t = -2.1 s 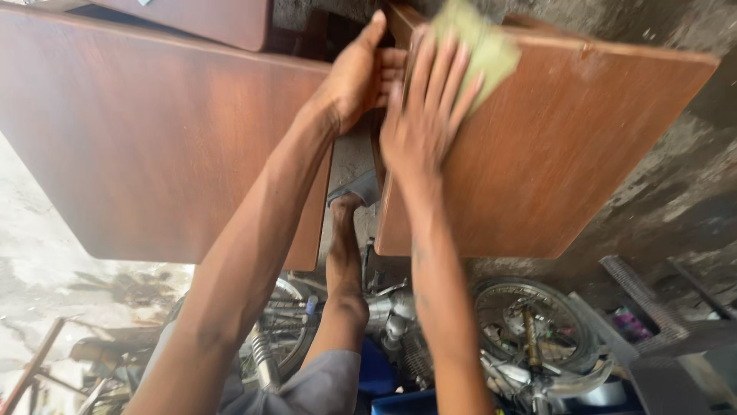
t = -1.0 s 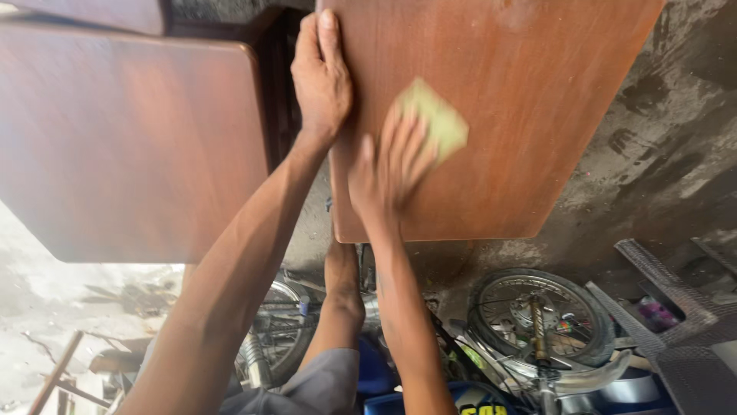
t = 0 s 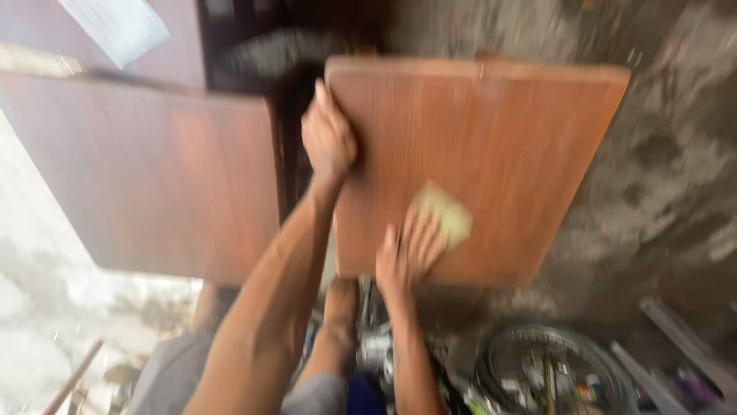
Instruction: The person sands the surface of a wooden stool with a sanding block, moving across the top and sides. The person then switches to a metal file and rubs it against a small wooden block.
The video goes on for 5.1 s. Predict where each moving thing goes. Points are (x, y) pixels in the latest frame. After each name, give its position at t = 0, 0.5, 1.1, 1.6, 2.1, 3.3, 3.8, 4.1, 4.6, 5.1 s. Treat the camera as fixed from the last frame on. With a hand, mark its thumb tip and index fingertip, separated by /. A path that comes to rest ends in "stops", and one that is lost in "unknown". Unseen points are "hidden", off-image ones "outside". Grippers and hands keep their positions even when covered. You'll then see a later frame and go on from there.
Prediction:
square reddish-brown wooden stool: (461, 171) (452, 170) (457, 165) (433, 179) (437, 169) (442, 178) (449, 175) (447, 174) (446, 159) (441, 165)
yellow-green sandpaper: (440, 217) (504, 106) (501, 174) (518, 121) hidden (586, 144) (578, 208) (573, 247) (561, 251) (559, 239)
left hand: (317, 81)/(332, 88) (353, 90)/(339, 111) (356, 91)/(344, 98) (344, 98)/(333, 113) (347, 94)/(337, 111) (352, 95)/(327, 100) (355, 97)/(324, 99) (356, 96)/(326, 99) (357, 87)/(334, 95) (351, 92)/(326, 99)
right hand: (393, 223)/(419, 201) (440, 136)/(468, 107) (444, 191)/(471, 173) (448, 129)/(482, 104) (489, 89)/(501, 76) (520, 139)/(530, 129) (555, 122)/(584, 121) (539, 207)/(566, 220) (563, 230)/(575, 228) (562, 218)/(568, 204)

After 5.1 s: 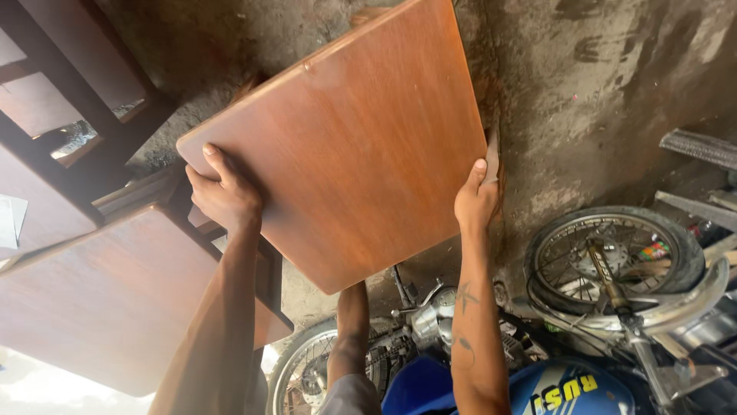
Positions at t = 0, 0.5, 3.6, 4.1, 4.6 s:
square reddish-brown wooden stool: (346, 150) (356, 159) hidden (380, 152) (387, 148)
yellow-green sandpaper: (492, 159) (504, 196) (340, 165) (318, 233) (312, 290)
right hand: (480, 140)/(486, 119) (491, 186)/(500, 167) (298, 192)/(306, 161) (298, 262)/(305, 231) (296, 303)/(301, 272)

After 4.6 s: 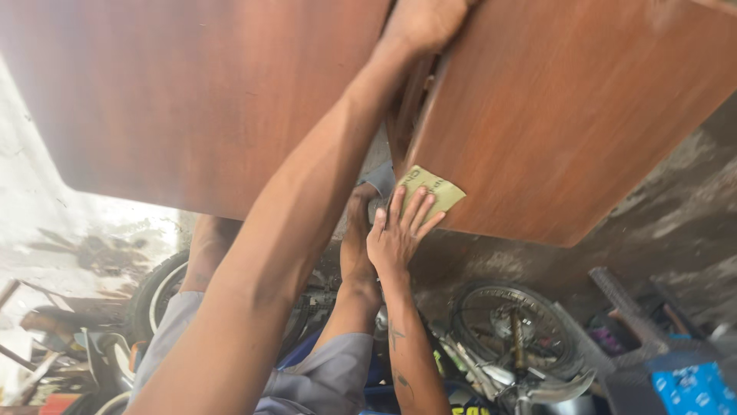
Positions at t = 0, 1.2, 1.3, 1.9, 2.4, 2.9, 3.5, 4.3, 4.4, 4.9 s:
yellow-green sandpaper: (428, 194) outside stops
flat rectangular metal scraper: hidden outside outside outside outside (393, 365) outside outside outside outside
flat rectangular metal scraper: hidden hidden hidden outside (320, 142) (370, 387) outside outside outside outside
left hand: outside (20, 92)/(40, 102) (8, 99)/(37, 110) (110, 59)/(32, 0) (252, 204)/(237, 165) (223, 294)/(216, 267) outside unknown
right hand: (385, 197)/(411, 170) outside outside outside outside (443, 352)/(415, 319) outside outside outside outside

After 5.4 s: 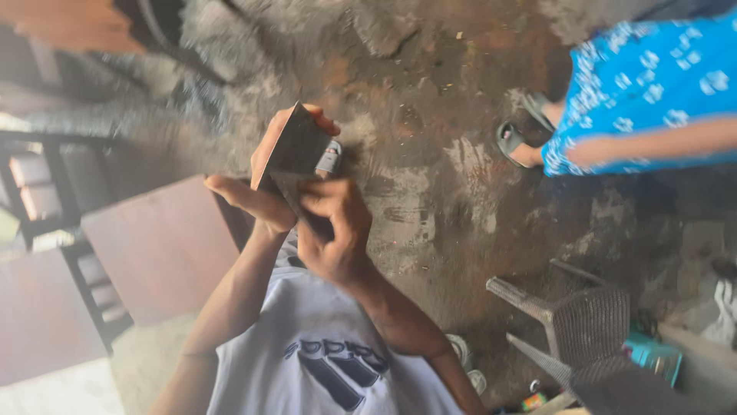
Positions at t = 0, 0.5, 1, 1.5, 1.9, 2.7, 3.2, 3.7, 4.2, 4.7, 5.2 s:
flat rectangular metal scraper: (299, 202) outside outside outside outside hidden hidden hidden hidden hidden hidden
flat rectangular metal scraper: (295, 148) outside outside outside hidden hidden hidden hidden hidden hidden hidden
left hand: (206, 184)/(314, 113) outside outside unknown
right hand: (303, 191)/(309, 185) outside outside outside unknown

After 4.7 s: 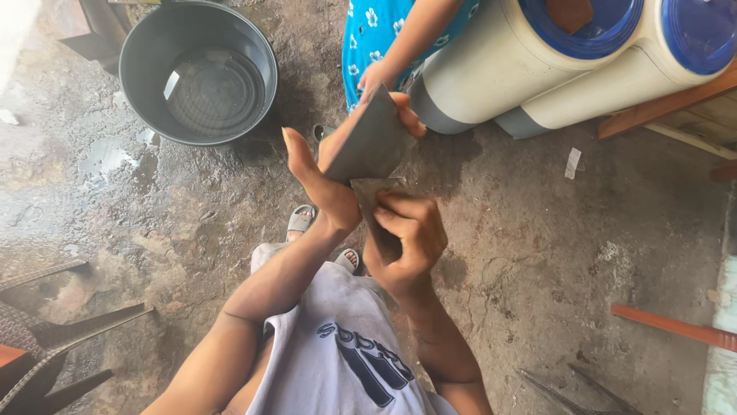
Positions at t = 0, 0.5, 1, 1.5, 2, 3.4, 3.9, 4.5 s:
flat rectangular metal scraper: (378, 213) (417, 224) (391, 176) (400, 143) (351, 145) (401, 117) (400, 130) (387, 151)
flat rectangular metal scraper: (371, 138) (382, 156) (344, 147) (354, 110) (336, 73) (344, 144) (350, 155) (340, 142)
left hand: (289, 143)/(405, 116) (316, 161)/(425, 134) (280, 152)/(379, 115) (300, 115)/(390, 82) (279, 77)/(374, 51) (315, 111)/(379, 136) (318, 124)/(384, 155) (310, 114)/(379, 145)
right hand: (386, 200)/(398, 203) (399, 204)/(415, 211) (373, 172)/(387, 180) (387, 138)/(403, 143) (353, 128)/(366, 131) (419, 82)/(431, 86) (413, 102)/(452, 93) (395, 125)/(431, 116)

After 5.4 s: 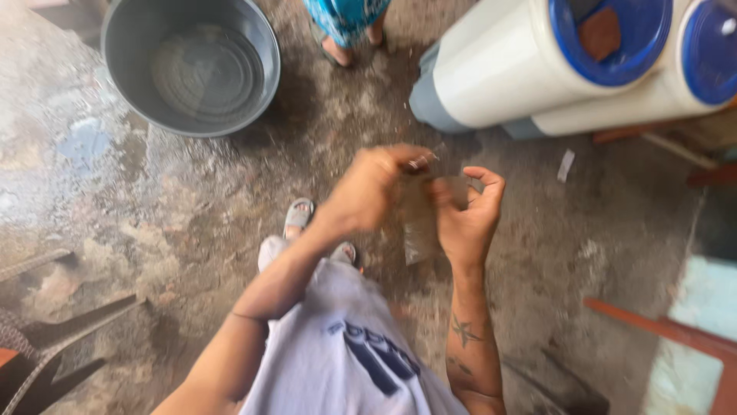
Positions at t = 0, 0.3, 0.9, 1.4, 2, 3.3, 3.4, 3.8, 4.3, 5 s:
flat rectangular metal scraper: (428, 217) (502, 178) (403, 178) (454, 40) outside outside outside outside outside outside
flat rectangular metal scraper: (415, 165) (389, 129) (413, 44) outside hidden outside outside outside outside outside
left hand: (379, 171)/(420, 158) (343, 107)/(399, 122) (393, 144)/(378, 117) (444, 1)/outside outside outside outside outside outside outside
right hand: (443, 186)/(483, 173) (488, 166)/(515, 143) (406, 156)/(411, 141) (458, 20)/(463, 21) outside outside outside outside outside outside

